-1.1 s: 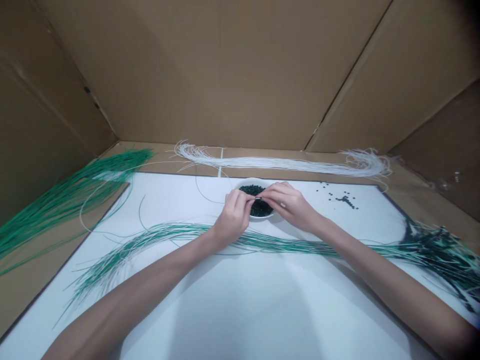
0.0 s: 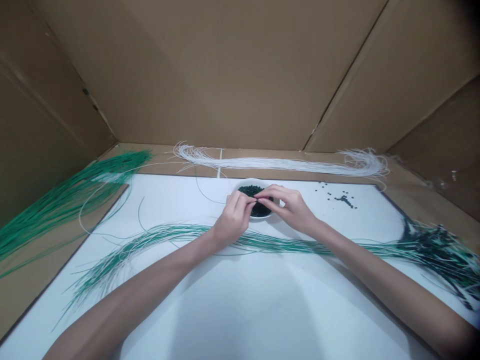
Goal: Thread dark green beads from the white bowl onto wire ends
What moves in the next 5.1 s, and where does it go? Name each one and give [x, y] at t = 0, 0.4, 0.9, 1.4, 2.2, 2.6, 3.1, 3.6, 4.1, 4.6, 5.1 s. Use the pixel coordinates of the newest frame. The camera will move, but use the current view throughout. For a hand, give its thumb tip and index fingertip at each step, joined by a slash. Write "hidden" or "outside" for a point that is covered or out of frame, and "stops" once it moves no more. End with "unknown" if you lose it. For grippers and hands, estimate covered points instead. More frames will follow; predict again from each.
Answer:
left hand: [253, 206]/[256, 204] [252, 205]/[255, 203] [253, 205]/[255, 203] [254, 205]/[257, 200] [252, 206]/[259, 200] [250, 205]/[259, 194] [251, 205]/[259, 196] [257, 207]/[259, 200] [255, 205]/[257, 201] [254, 202]/[256, 198] [251, 199]/[252, 194]

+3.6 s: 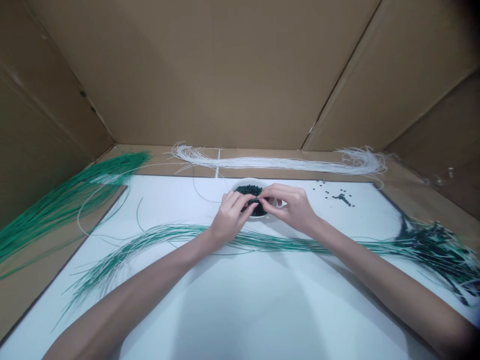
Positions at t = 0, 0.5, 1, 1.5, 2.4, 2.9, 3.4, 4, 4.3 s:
left hand: [254, 207]/[256, 199] [252, 204]/[254, 201] stops

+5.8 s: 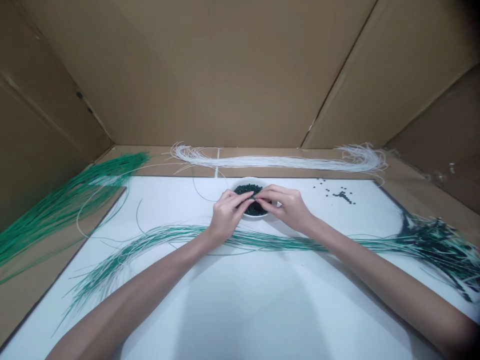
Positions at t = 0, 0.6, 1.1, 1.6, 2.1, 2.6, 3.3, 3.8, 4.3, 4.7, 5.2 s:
thin green and white wire strands: [252, 197] [250, 191] [254, 193] [255, 191] [253, 191] [248, 194] [250, 197] [258, 182] [254, 188] [254, 192] [254, 185]
left hand: [251, 202]/[254, 193] [227, 173]/[242, 170] [250, 195]/[251, 195] [254, 194]/[256, 193] [250, 193]/[252, 196] [242, 199]/[245, 199] [245, 201]/[247, 201] [257, 183]/[258, 187] [253, 188]/[254, 193] [258, 194]/[255, 194] [256, 184]/[255, 186]
right hand: [261, 200]/[255, 202] [266, 193]/[262, 197] [262, 192]/[258, 197] [261, 193]/[258, 197] [260, 193]/[257, 195] [260, 195]/[256, 191] [259, 199]/[256, 194] [261, 191]/[258, 187] [261, 193]/[255, 189] [264, 195]/[260, 186] [162, 304]/[162, 289]

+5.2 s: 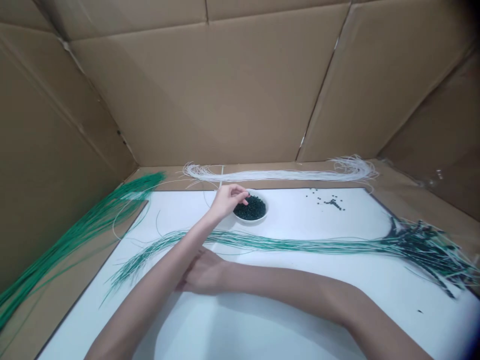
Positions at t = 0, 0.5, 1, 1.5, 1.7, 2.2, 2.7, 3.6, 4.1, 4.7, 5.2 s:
left hand: [249, 194]/[248, 195] [251, 194]/[250, 196] [240, 203]/[244, 201] [239, 204]/[242, 203] [239, 204]/[241, 203] [241, 204]/[243, 204] [242, 205]/[243, 205] [242, 206]/[244, 206] stops
right hand: [176, 289]/[176, 280] [177, 276]/[174, 260] [249, 215]/[247, 212] [250, 205]/[246, 206] [250, 202]/[249, 201] [247, 205]/[245, 204] [249, 201]/[248, 202] stops

